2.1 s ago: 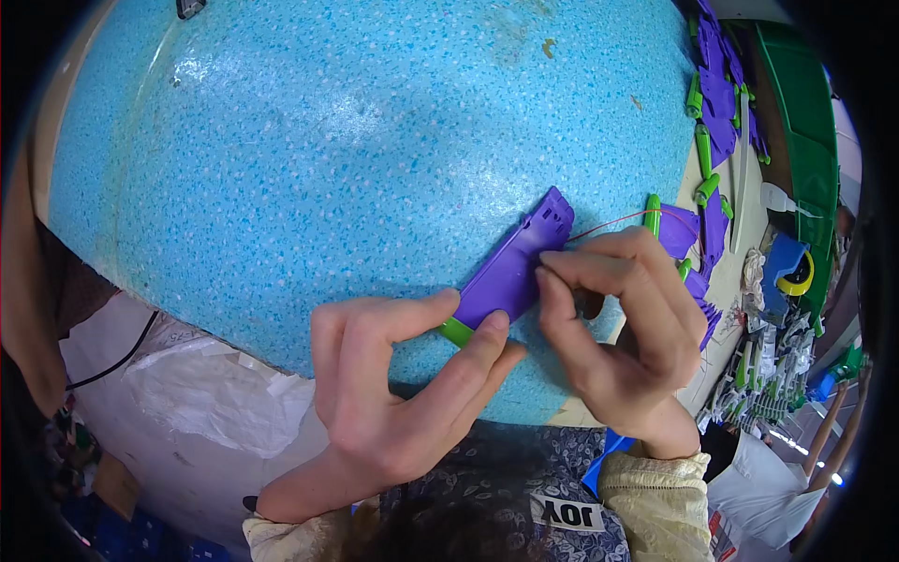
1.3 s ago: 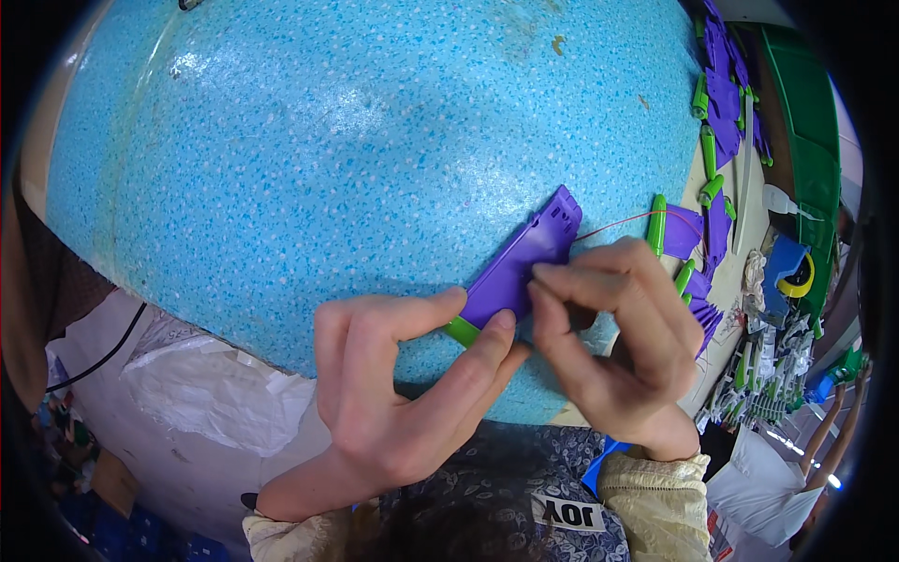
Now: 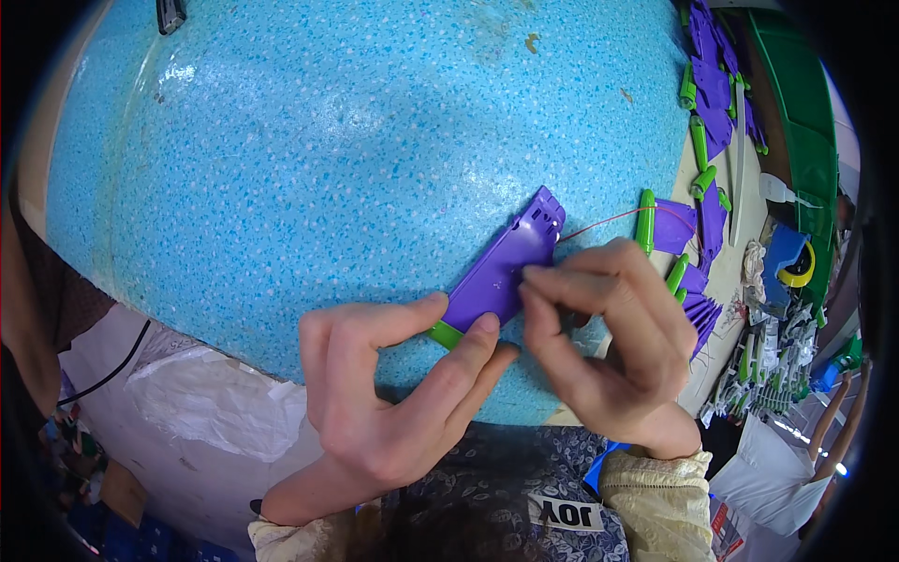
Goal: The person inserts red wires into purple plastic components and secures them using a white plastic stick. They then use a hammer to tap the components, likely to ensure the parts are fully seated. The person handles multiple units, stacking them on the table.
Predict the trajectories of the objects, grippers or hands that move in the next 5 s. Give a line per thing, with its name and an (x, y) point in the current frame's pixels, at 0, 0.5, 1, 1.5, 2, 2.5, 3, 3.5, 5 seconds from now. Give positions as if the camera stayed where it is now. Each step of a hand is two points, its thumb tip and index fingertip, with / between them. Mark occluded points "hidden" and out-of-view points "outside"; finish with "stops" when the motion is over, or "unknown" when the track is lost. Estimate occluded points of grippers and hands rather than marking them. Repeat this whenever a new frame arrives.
purple plastic wing with green tip and red wire: (499, 270) (497, 270) (492, 273) (577, 332) (525, 319) (526, 326) (527, 331) (528, 326) (467, 227)
white flat file stick: (739, 162) (739, 162) (779, 190) (800, 208) (533, 322) (503, 358) (497, 375) (496, 363) (700, 136)
metal razor blade: hidden hidden (611, 69) (611, 69) (611, 69) (611, 69) (611, 69) (611, 69) (611, 135)
left hand: (472, 357)/(482, 326) (472, 356)/(481, 328) (460, 328)/(502, 265) (567, 388)/(566, 264) (508, 383)/(523, 294) (508, 384)/(522, 289) (512, 389)/(521, 291) (505, 390)/(511, 297) (447, 304)/(405, 237)
right hand: (537, 293)/(543, 270) (534, 293)/(543, 272) (718, 110)/(727, 76) (780, 257)/(788, 231) (555, 377)/(567, 321) (550, 394)/(545, 358) (549, 403)/(547, 376) (556, 394)/(558, 362) (633, 154)/(644, 119)

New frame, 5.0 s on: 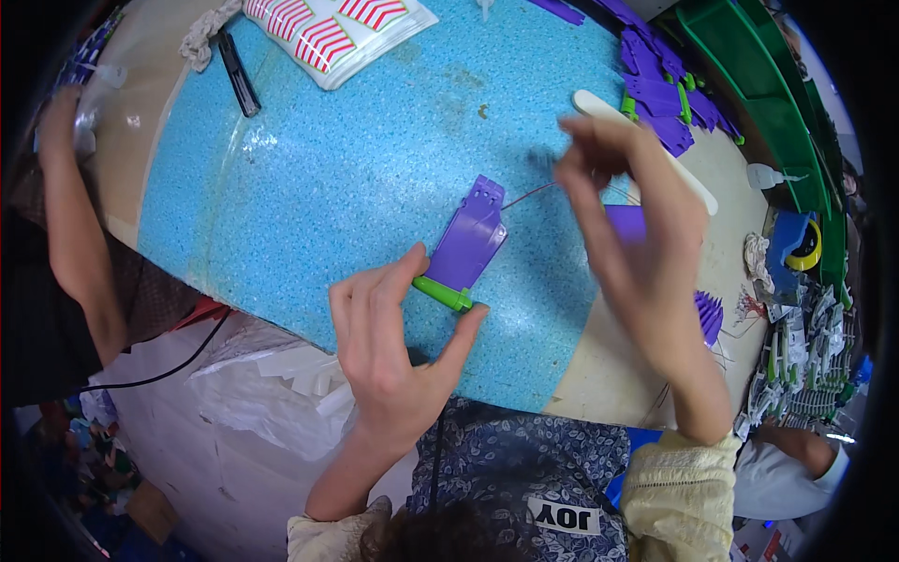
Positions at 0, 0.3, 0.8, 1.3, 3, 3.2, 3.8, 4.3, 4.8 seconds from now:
purple plastic wing with green tip and red wire: (466, 244) (478, 246) (485, 246) (485, 245) (491, 245) stops
metal razor blade: (545, 163) (524, 209) (491, 277) (530, 286) (495, 273) (493, 280) (496, 278) hidden hidden
left hand: (460, 307)/(420, 247) (467, 311)/(429, 256) (469, 313)/(433, 259) (480, 330)/(446, 260) (472, 305)/(455, 251) stops
right hand: (568, 173)/(564, 146) (508, 301)/(505, 277) (503, 294)/(504, 269) (526, 293)/(526, 263) (513, 293)/(511, 273) (513, 294)/(512, 274) (508, 286)/(513, 273) stops

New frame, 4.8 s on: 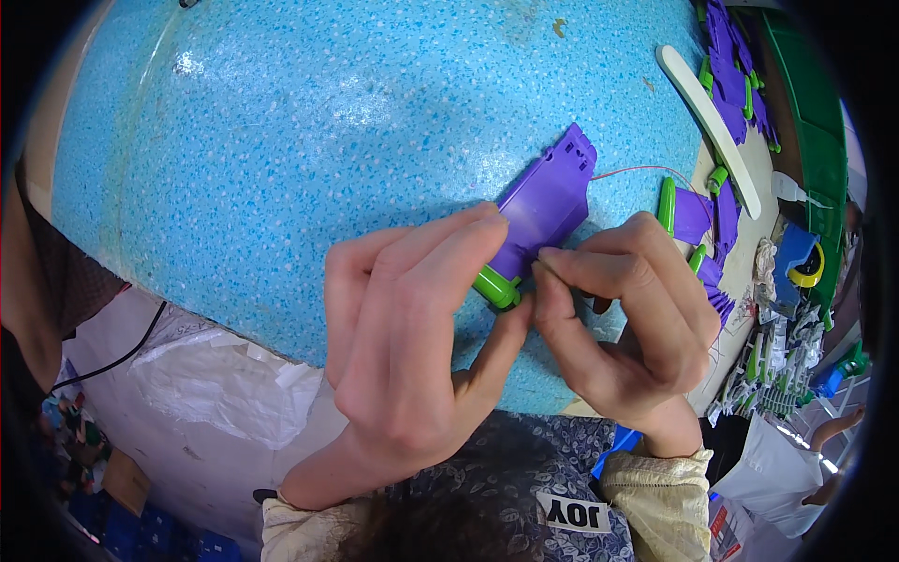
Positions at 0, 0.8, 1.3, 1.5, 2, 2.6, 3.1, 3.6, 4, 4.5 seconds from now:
purple plastic wing with green tip and red wire: (539, 215) (540, 214) (540, 214) (540, 214) (537, 215) (531, 215) (526, 230) (596, 298) (644, 341) (592, 338)
white flat file stick: (715, 126) (715, 126) (715, 126) (715, 126) (715, 126) (715, 126) (714, 129) (553, 317) (613, 352) (580, 343)
metal razor blade: hidden hidden hidden hidden hidden (635, 216) (596, 19) stops
left hand: (495, 287)/(498, 223) (496, 288)/(495, 221) (496, 288)/(496, 221) (497, 289)/(496, 222) (495, 286)/(495, 224) (500, 294)/(503, 254) (492, 303)/(492, 252) (561, 384)/(517, 300) (631, 373)/(631, 301) (568, 385)/(583, 309)
right hand: (553, 270)/(565, 253) (553, 274)/(558, 251) (551, 274)/(557, 256) (554, 275)/(559, 252) (555, 274)/(561, 252) (630, 235)/(639, 221) (734, 141)/(748, 115) (605, 382)/(613, 328) (626, 402)/(667, 360) (587, 400)/(611, 364)

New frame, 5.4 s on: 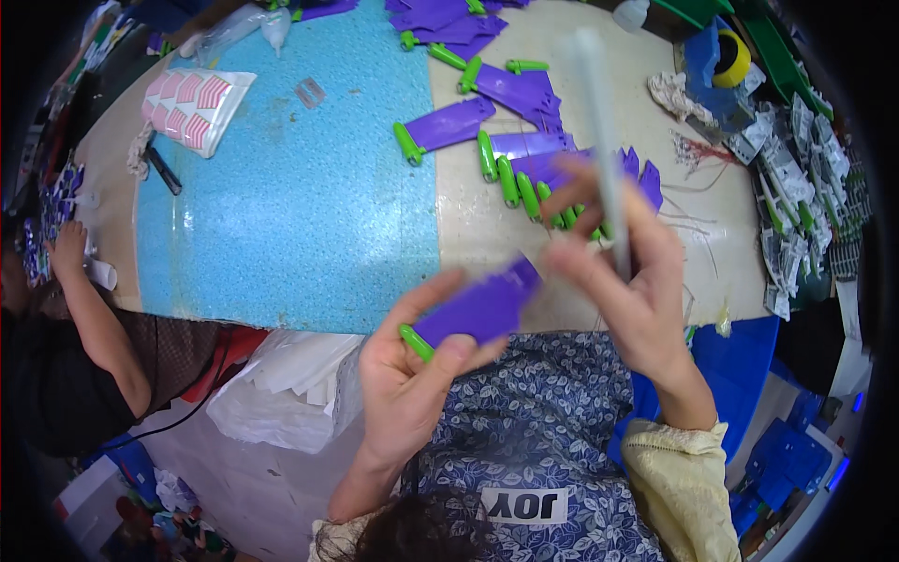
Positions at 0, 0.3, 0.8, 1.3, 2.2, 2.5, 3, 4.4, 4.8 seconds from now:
purple plastic wing with green tip and red wire: (471, 312) (525, 296) (591, 304) (600, 288) (552, 222) (544, 220) (544, 217) (555, 228) (560, 248)
white flat file stick: (607, 157) (704, 217) (764, 341) (752, 284) (567, 237) (566, 242) (584, 190) (574, 234) (654, 141)
left hand: (454, 322)/(461, 281) (411, 192)/(520, 239) (591, 289)/(601, 252) (600, 265)/(602, 228) (534, 277)/(516, 197) (529, 273)/(508, 195) (538, 272)/(511, 197) (552, 286)/(523, 202) (543, 299)/(527, 204)
right hand: (540, 257)/(542, 214) (581, 295)/(573, 286) (623, 343)/(637, 312) (636, 300)/(643, 282) (589, 294)/(572, 225) (581, 295)/(562, 236) (589, 262)/(579, 190) (582, 294)/(572, 224) (645, 197)/(652, 147)

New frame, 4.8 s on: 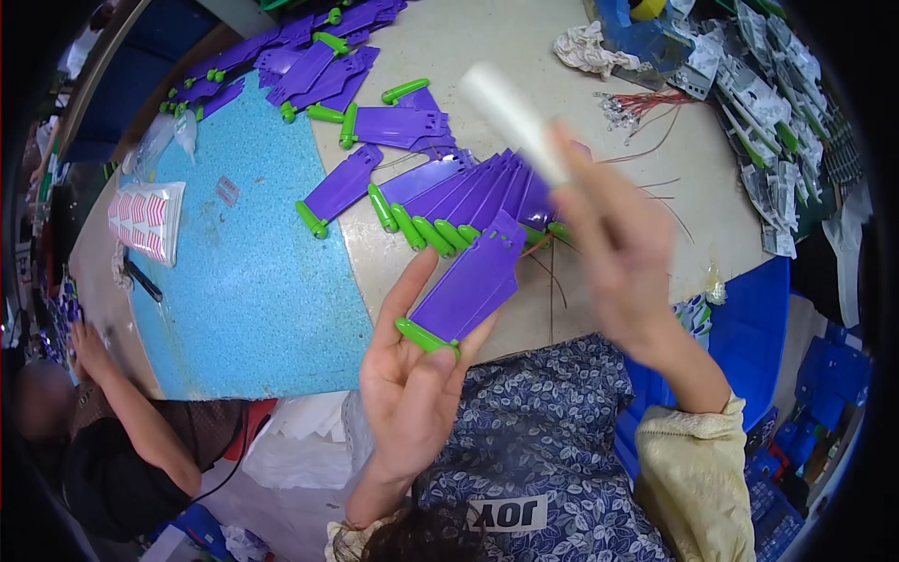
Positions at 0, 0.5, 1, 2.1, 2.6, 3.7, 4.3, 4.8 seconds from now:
purple plastic wing with green tip and red wire: (465, 288) (469, 287) (491, 314) (476, 313) (480, 330) (289, 264) (274, 257) (272, 259)
white flat file stick: (531, 140) (659, 209) (705, 278) (657, 260) (553, 89) (522, 58) stops
metal razor blade: (226, 190) (226, 190) (226, 190) (226, 190) (226, 190) (222, 192) (251, 274) (264, 273)
left hand: (452, 347)/(424, 250) (255, 250)/(441, 230) (535, 365)/(466, 251) (520, 352)/(460, 252) (467, 339)/(470, 289) (299, 299)/(264, 272) (295, 290)/(235, 250) (295, 291)/(233, 249)
right hand: (555, 200)/(547, 139) (555, 285)/(551, 283) (576, 333)/(577, 323) (553, 320)/(547, 314) (554, 117)/(571, 96) (244, 198)/(242, 171) (283, 263)/(268, 255) (297, 260)/(276, 256)

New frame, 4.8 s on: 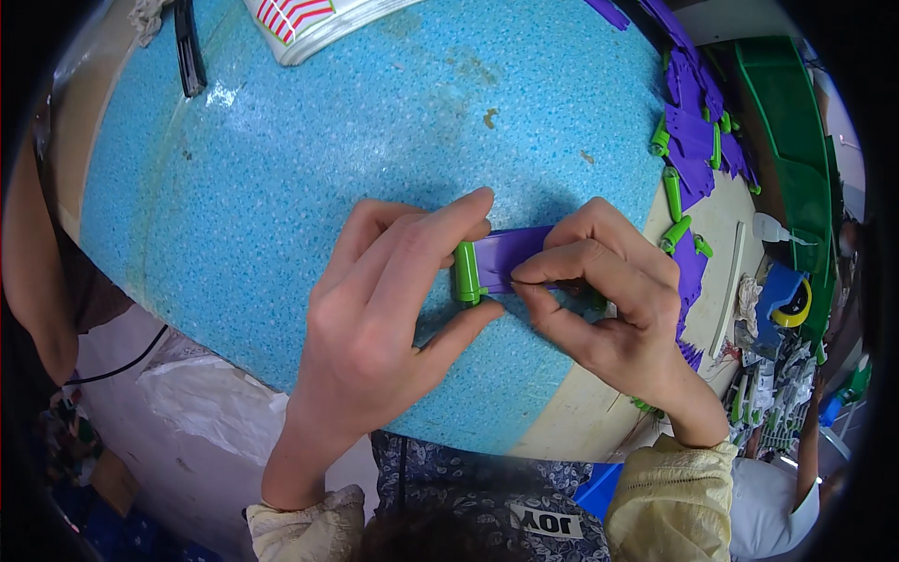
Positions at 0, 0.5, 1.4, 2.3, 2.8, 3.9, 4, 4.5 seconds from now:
metal razor blade: (511, 282) (509, 284) (510, 285) (590, 286) (570, 282) (517, 292) stops
right hand: (531, 286)/(532, 269) (533, 288)/(530, 272) (528, 290)/(530, 275) (594, 291)/(576, 264) (572, 299)/(578, 280) (530, 288)/(530, 270) stops

